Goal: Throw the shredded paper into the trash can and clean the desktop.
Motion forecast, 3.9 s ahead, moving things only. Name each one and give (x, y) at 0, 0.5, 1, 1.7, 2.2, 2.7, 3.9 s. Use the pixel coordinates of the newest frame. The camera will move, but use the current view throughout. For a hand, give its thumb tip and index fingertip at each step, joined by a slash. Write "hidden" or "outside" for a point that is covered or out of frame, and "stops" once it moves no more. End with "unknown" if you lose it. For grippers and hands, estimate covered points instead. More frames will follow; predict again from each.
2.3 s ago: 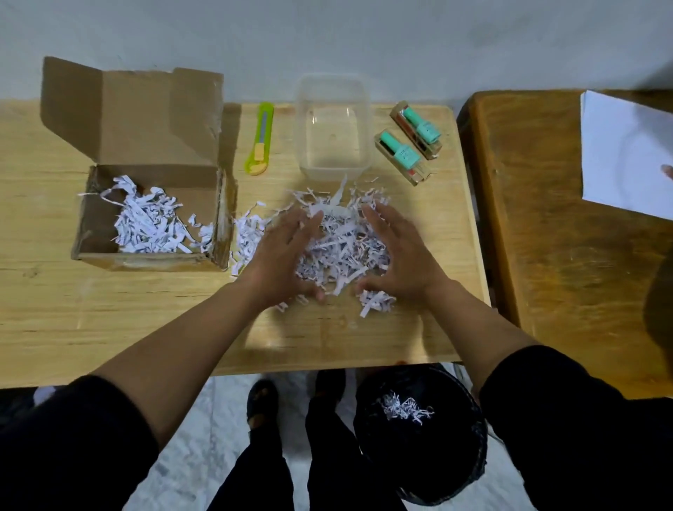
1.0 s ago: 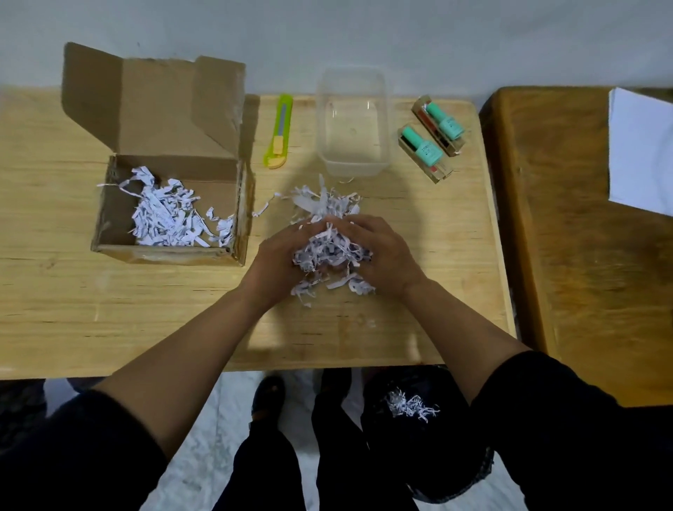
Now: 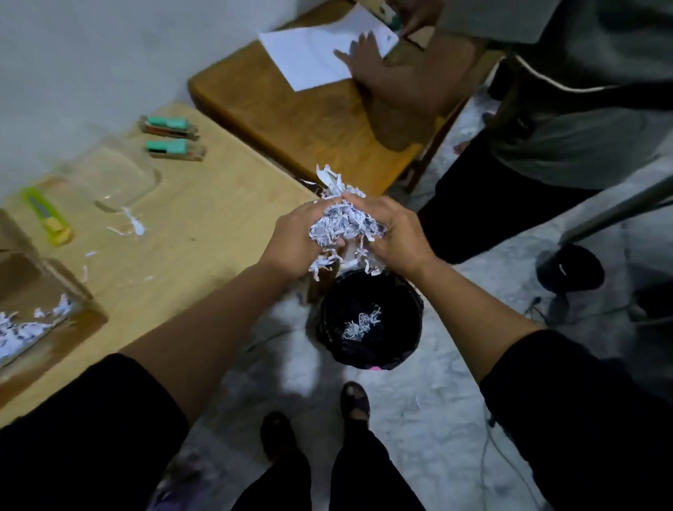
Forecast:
pile of white shredded paper: (343, 222) (392, 298) (363, 322) stops
small white paper scraps: (134, 223) (134, 223) (134, 223) (134, 223) (134, 223) (134, 223) (175, 266)
left hand: (339, 241)/(339, 201) (415, 303)/(407, 272) (399, 289)/(387, 261) (344, 188)/(320, 164) (204, 255)/(145, 233) (186, 304)/(132, 315) (177, 311)/(117, 319)
right hand: (363, 242)/(348, 195) (422, 303)/(418, 271) (409, 291)/(414, 267) (370, 195)/(375, 154) (245, 238)/(246, 190) (176, 271)/(160, 205) (176, 266)/(151, 262)

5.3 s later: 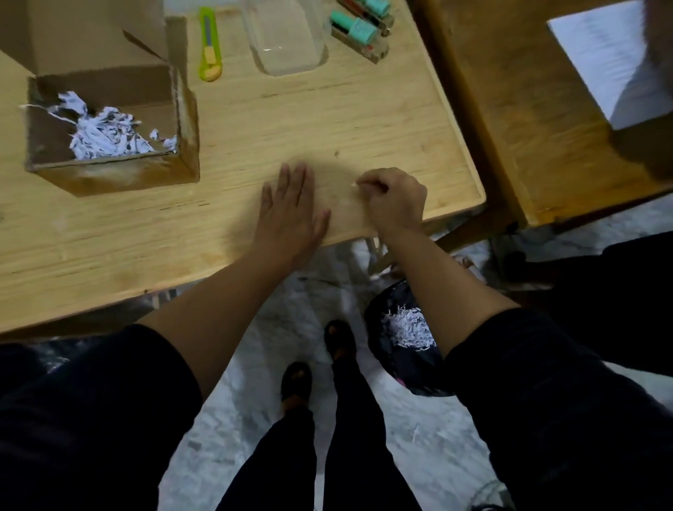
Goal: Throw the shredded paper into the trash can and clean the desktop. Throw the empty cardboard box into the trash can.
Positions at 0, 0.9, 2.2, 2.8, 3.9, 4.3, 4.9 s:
open brown cardboard box: (105, 111) (105, 111) (105, 111) (127, 101) (506, 169) (502, 293) (440, 320)
left hand: (326, 207)/(306, 167) (390, 223)/(378, 185) outside (76, 167)/(18, 114) (415, 237)/(411, 121) (478, 350)/(484, 277) (446, 335)/(460, 299)
right hand: (366, 183)/(360, 178) (465, 313)/(488, 292) (128, 64)/outside (125, 172)/(191, 106) (456, 288)/(610, 274) (496, 394)/(575, 392) (453, 358)/(501, 364)

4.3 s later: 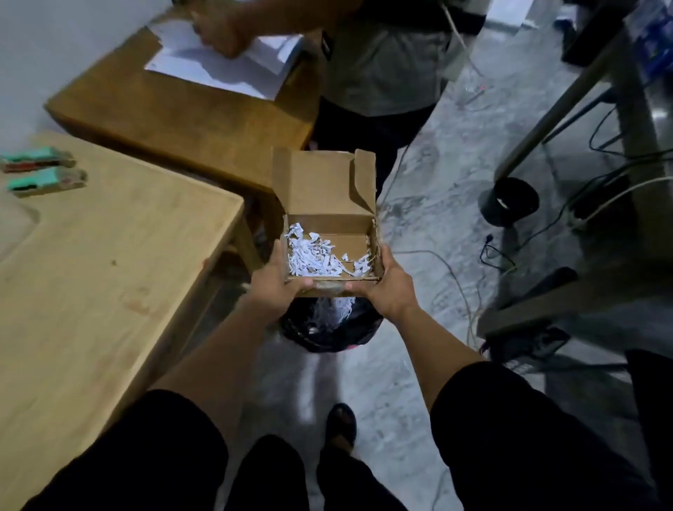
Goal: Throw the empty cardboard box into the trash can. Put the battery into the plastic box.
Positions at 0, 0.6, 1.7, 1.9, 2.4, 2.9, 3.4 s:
open brown cardboard box: (329, 234) (337, 286) (329, 301) (329, 301) (329, 301) (329, 301) hidden
left hand: (313, 276)/(278, 238) (326, 289)/(312, 262) (207, 73)/(167, 39) (77, 43)/outside outside outside outside
right hand: (343, 287)/(375, 244) (342, 296)/(369, 270) (281, 86)/(288, 21) (186, 58)/outside outside outside (35, 189)/(15, 143)

